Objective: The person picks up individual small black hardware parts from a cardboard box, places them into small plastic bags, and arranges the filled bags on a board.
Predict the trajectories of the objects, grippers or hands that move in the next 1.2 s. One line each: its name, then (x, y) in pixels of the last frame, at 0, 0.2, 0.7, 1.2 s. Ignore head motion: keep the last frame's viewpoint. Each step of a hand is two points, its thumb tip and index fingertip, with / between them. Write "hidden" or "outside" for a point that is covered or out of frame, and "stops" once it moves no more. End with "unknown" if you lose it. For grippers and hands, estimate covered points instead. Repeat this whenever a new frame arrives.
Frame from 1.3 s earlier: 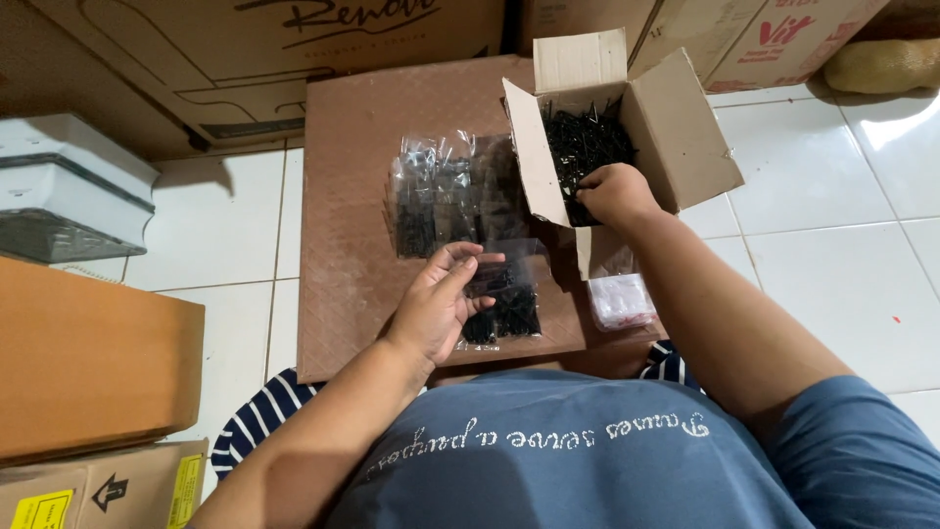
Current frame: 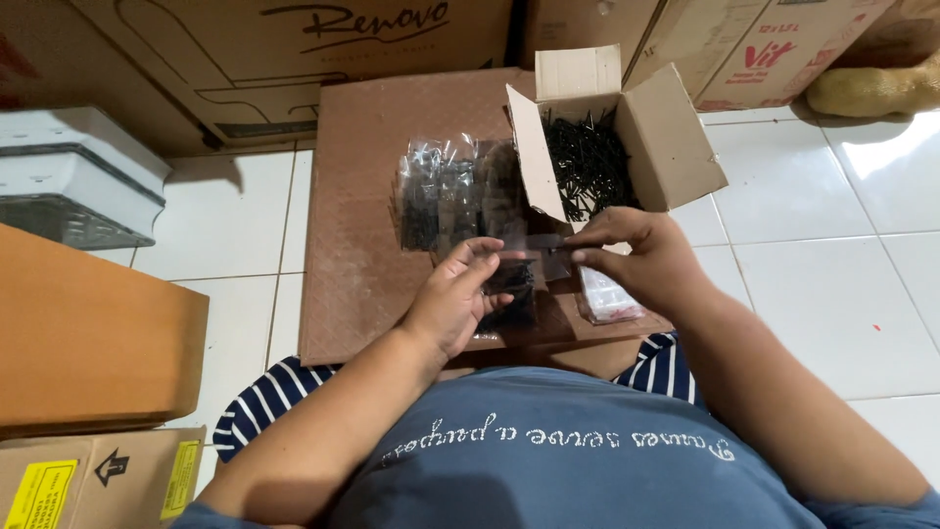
small black hardware parts: (567, 247) (545, 262) (580, 237) (573, 260)
right hand: (568, 259)/(568, 241) (560, 266)/(557, 248) (590, 248)/(585, 230) (583, 268)/(582, 251)

